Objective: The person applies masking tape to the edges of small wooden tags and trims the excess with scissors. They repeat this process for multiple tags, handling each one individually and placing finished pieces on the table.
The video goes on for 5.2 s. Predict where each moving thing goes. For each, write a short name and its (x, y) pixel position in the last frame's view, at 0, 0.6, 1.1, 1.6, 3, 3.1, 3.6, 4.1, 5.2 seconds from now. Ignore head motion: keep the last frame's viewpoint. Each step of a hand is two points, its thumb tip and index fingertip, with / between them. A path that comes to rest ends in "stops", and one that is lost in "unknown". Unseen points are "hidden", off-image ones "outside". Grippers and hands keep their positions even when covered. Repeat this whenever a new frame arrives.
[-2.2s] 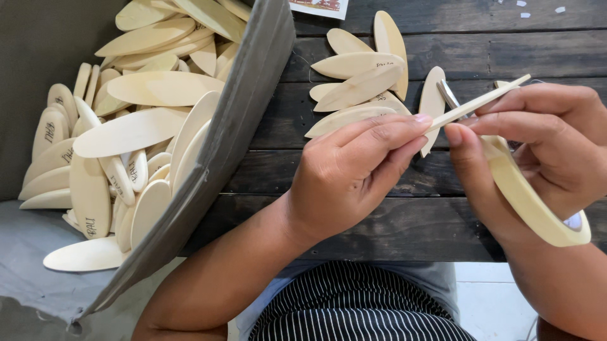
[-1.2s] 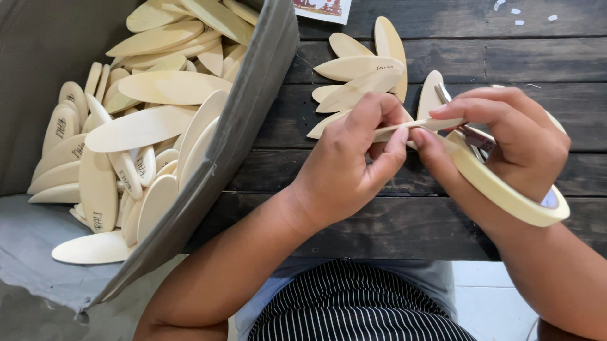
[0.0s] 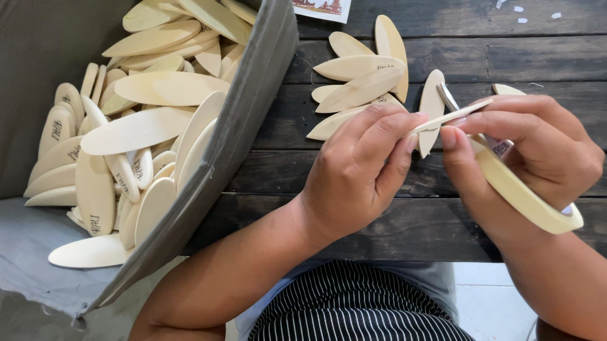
small surfboard-shaped wooden tag: (442, 120) (445, 121) (424, 129) (411, 128) (428, 124) (428, 123) (427, 123) stops
roll of cream masking tape: (523, 193) (520, 195) (516, 192) (508, 191) (517, 194) (516, 195) (514, 195) (510, 196) (507, 199)
left hand: (412, 139)/(425, 119) (411, 141)/(426, 119) (425, 146)/(418, 126) (410, 133)/(413, 123) (407, 140)/(405, 140) (407, 138)/(402, 139) (410, 137)/(401, 140) (407, 140)/(397, 141) (406, 139)/(395, 143)
right hand: (445, 125)/(462, 126) (448, 123)/(465, 129) (439, 125)/(475, 114) (435, 129)/(453, 120) (435, 125)/(456, 128) (432, 127)/(457, 129) (439, 121)/(459, 127) (437, 122)/(457, 130) (425, 126)/(448, 133)

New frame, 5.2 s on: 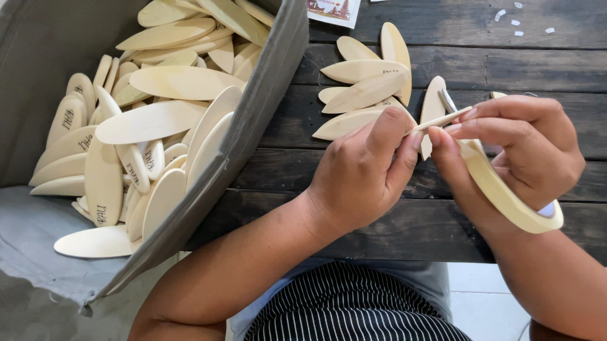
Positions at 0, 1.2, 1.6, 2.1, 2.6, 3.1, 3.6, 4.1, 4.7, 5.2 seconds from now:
small surfboard-shaped wooden tag: (431, 123) (424, 126) (423, 127) (421, 131) (405, 132) (416, 111) (427, 120) (430, 125) (428, 131) (412, 130)
roll of cream masking tape: (510, 196) (524, 188) (518, 189) (514, 191) (509, 191) (515, 187) (522, 175) (522, 180) (521, 189) (528, 192)
left hand: (416, 137)/(405, 141) (415, 136)/(395, 142) (416, 136)/(396, 144) (420, 136)/(394, 147) (419, 137)/(430, 127) (406, 119)/(405, 121) (416, 131)/(419, 118) (422, 134)/(426, 123) (424, 140)/(425, 133) (420, 134)/(414, 133)
right hand: (432, 126)/(454, 133) (437, 124)/(457, 124) (439, 124)/(459, 127) (434, 131)/(471, 124) (427, 130)/(452, 130) (423, 123)/(443, 121) (440, 118)/(454, 126) (443, 121)/(459, 133) (440, 130)/(461, 140) (435, 141)/(454, 134)

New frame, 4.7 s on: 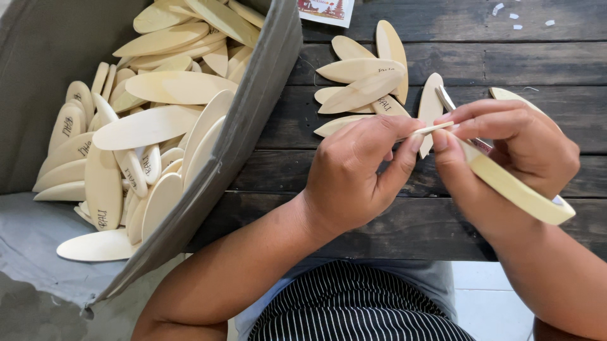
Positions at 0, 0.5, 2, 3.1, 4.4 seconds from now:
small surfboard-shaped wooden tag: (422, 131) (406, 130) (399, 139) (393, 139) (386, 138)
roll of cream masking tape: (517, 189) (523, 191) (527, 183) (530, 179) (526, 170)
left hand: (418, 140)/(419, 133) (413, 134)/(408, 133) (416, 140)/(407, 142) stops
right hand: (435, 129)/(456, 139) (429, 141)/(448, 133) (436, 127)/(453, 132) (442, 124)/(453, 128) (437, 116)/(443, 122)

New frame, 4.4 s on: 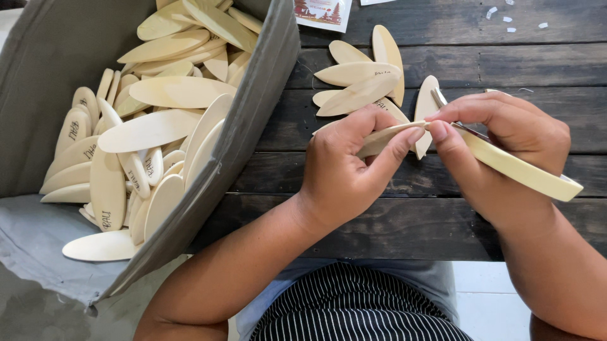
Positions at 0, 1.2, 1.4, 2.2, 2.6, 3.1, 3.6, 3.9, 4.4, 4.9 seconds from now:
small surfboard-shaped wooden tag: (382, 138) (372, 144) (372, 145) (385, 147) (367, 140) (380, 142) (387, 141) (364, 127) (369, 129) (366, 112)
roll of cream masking tape: (520, 169) (504, 170) (501, 174) (499, 178) (503, 179) (501, 184) (499, 183) (507, 182) (511, 174) (511, 161)
left hand: (415, 134)/(399, 144) (403, 135)/(392, 143) (402, 135)/(391, 146) (400, 126)/(398, 136) (402, 123)/(403, 133) (401, 122)/(401, 130) (399, 120)/(399, 127) (370, 91)/(381, 98) (378, 100)/(380, 101) (366, 90)/(392, 67)
right hand: (432, 116)/(438, 123) (412, 133)/(418, 132) (412, 131)/(419, 132) (417, 126)/(425, 129) (412, 128)/(422, 126) (416, 130)/(425, 130) (413, 132)/(420, 133) (421, 128)/(431, 131) (427, 119)/(439, 125) (433, 109)/(442, 109)

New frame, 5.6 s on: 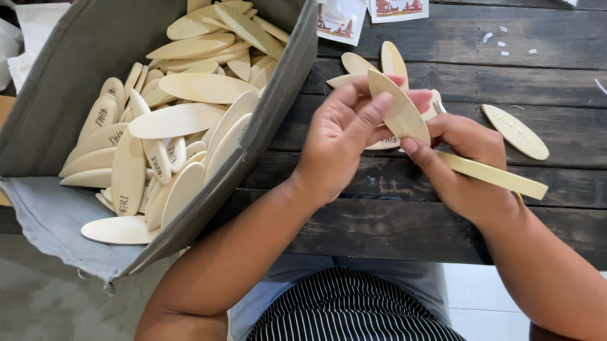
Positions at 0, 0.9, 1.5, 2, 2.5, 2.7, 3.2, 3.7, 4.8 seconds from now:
small surfboard-shaped wooden tag: (399, 110) (374, 120) (374, 125) (376, 128) (373, 125) (374, 125) (386, 143) (381, 133) (378, 135)
roll of cream masking tape: (491, 175) (504, 166) (493, 166) (492, 182) (493, 191) (497, 187) (496, 176) (493, 191) (512, 169)
left hand: (385, 100)/(403, 88) (422, 141)/(401, 131) (414, 130)/(393, 141) (411, 137)/(406, 140) (411, 141)/(371, 148) (413, 140)/(371, 147) (411, 139)/(407, 132) (414, 145)/(376, 156) (408, 145)/(400, 140)
right hand: (407, 139)/(411, 148) (438, 130)/(421, 122) (421, 131)/(429, 128) (421, 136)/(424, 138) (423, 147)/(423, 146) (423, 147)/(427, 144) (419, 139)/(425, 133) (421, 146)/(428, 148) (449, 131)/(443, 133)

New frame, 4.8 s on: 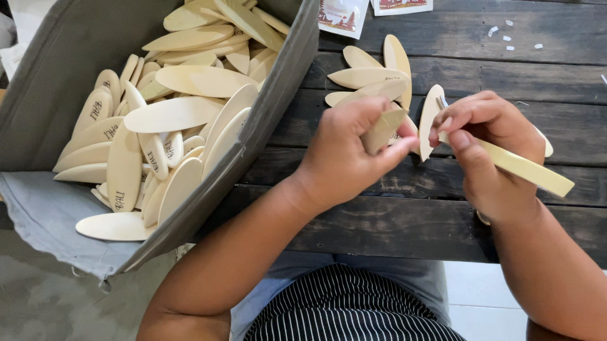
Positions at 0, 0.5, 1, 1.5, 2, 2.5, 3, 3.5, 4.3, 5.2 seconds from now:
small surfboard-shaped wooden tag: (382, 132) (391, 142) (385, 118) (380, 101) (386, 111) (360, 102) (386, 124) (375, 90) (432, 111) (431, 124)
roll of cream masking tape: (520, 167) (522, 165) (531, 162) (523, 158) (499, 162) (518, 157) (509, 166) (537, 141) (530, 156) (514, 159)
left hand: (412, 142)/(405, 137) (412, 150)/(382, 149) (390, 101)/(414, 100) (379, 93)/(396, 81) (402, 125)/(395, 95) (393, 101)/(392, 101) (419, 125)/(414, 131) (382, 95)/(416, 76) (402, 113)/(416, 94) (416, 129)/(439, 113)
right hand: (455, 128)/(448, 130) (457, 123)/(449, 126) (470, 113)/(463, 115) (452, 118)/(454, 112) (409, 138)/(418, 141) (472, 110)/(441, 108) (448, 135)/(431, 112) (460, 97)/(462, 107) (436, 116)/(445, 114) (434, 124)/(443, 125)

